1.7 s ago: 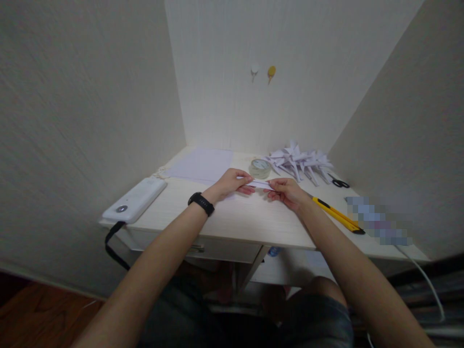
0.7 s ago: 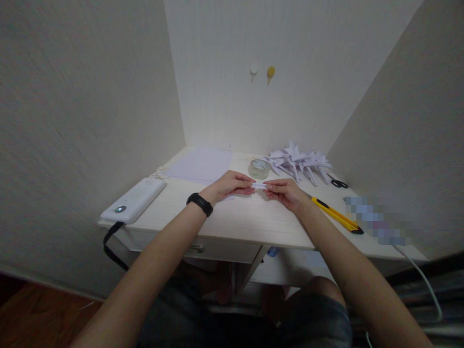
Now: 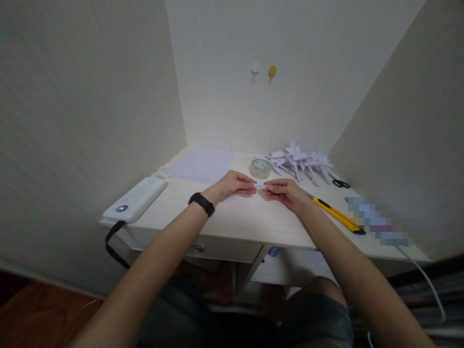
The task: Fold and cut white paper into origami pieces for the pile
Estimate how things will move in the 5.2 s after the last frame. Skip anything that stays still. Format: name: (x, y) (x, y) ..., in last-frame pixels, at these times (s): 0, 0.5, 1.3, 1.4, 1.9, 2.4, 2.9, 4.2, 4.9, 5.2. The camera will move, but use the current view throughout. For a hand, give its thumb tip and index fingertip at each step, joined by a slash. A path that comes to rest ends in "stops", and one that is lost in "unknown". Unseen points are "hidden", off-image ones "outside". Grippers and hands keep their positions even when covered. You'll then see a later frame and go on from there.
white folded paper strip: (260, 187) (261, 187) (259, 187) (259, 187) (259, 185) (259, 184) (259, 183) (259, 187) (252, 157) (251, 157)
left hand: (255, 188)/(257, 184) (257, 188)/(257, 185) (254, 189)/(255, 185) (254, 189)/(255, 185) (253, 187)/(255, 184) (253, 185)/(255, 182) (254, 184)/(255, 183) (252, 187)/(254, 185) (252, 159)/(247, 166) (253, 160)/(252, 164)
right hand: (267, 189)/(265, 184) (265, 190)/(266, 185) (264, 190)/(265, 185) (264, 191)/(264, 186) (262, 190)/(263, 184) (263, 188)/(264, 182) (263, 187)/(264, 183) (260, 187)/(261, 186) (264, 173)/(263, 161) (257, 170)/(255, 168)

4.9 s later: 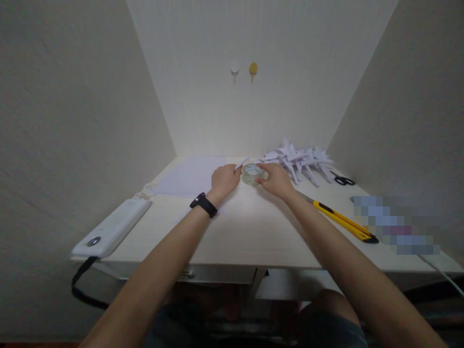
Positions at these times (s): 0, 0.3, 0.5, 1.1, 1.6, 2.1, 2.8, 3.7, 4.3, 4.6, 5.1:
roll of clear tape: (252, 174) (250, 174) (248, 175) (247, 179) (249, 182) (252, 186) stops
yellow utility knife: (342, 221) (342, 221) (342, 221) (342, 221) (342, 221) (342, 221) (342, 221) (337, 216) (304, 227) (270, 225) (264, 220)
left hand: (241, 167)/(238, 175) (243, 168)/(243, 172) (241, 171)/(240, 173) (241, 179)/(244, 182) (241, 181)/(244, 182) (242, 182)/(248, 179) (245, 185)/(243, 185) stops
right hand: (256, 181)/(254, 168) (249, 178)/(247, 176) (252, 176)/(249, 175) (252, 177)/(247, 178) (252, 181)/(247, 184) (249, 185)/(247, 186) (253, 183)/(246, 183) (317, 205)/(324, 205) (289, 208)/(295, 207) (258, 207)/(263, 210) (254, 205)/(258, 207)

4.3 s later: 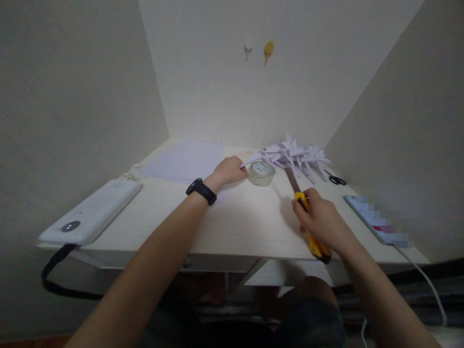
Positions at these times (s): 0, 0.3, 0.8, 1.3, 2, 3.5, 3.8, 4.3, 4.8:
white folded paper strip: (249, 162) (248, 161) (248, 162) (245, 160) (234, 147) (268, 165) (267, 166) (274, 171) (282, 174)
roll of clear tape: (261, 173) (261, 173) (261, 173) (261, 173) (266, 178) (273, 183) (273, 181) (271, 184) (271, 184)
yellow utility knife: (307, 219) (276, 216) (270, 210) (293, 197) (292, 186) (327, 217) stops
left hand: (245, 174)/(242, 175) (245, 174)/(242, 176) (245, 173)/(241, 174) (239, 169)/(236, 170) (235, 160)/(233, 161) (272, 182)/(272, 182) (272, 183)/(269, 178) (264, 180)/(260, 182) (274, 179)/(273, 182)
right hand: (293, 201)/(298, 200) (263, 198)/(266, 201) (257, 196)/(260, 198) (272, 182)/(273, 183) (283, 159)/(281, 166) (271, 174)/(272, 178) (289, 170)/(291, 173) (263, 175)/(276, 158) (275, 172)/(289, 158)

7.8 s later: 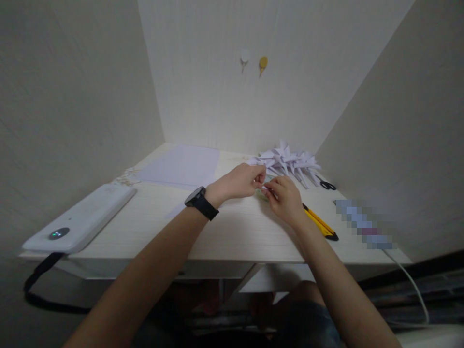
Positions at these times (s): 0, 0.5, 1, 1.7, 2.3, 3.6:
white folded paper strip: (265, 189) (264, 188) (264, 186) (243, 162) (227, 153) (254, 172)
roll of clear tape: (264, 192) (264, 192) (264, 192) (264, 192) (250, 175) (253, 164)
left hand: (258, 184)/(262, 185) (258, 187)/(262, 189) (261, 187)/(264, 188) (233, 168)/(241, 164) (225, 156)/(227, 157) (253, 175)/(255, 173)
right hand: (264, 190)/(262, 191) (264, 191)/(267, 193) (267, 188)/(265, 191) (286, 188)/(286, 168) (252, 184)/(253, 176) (254, 170)/(253, 172)

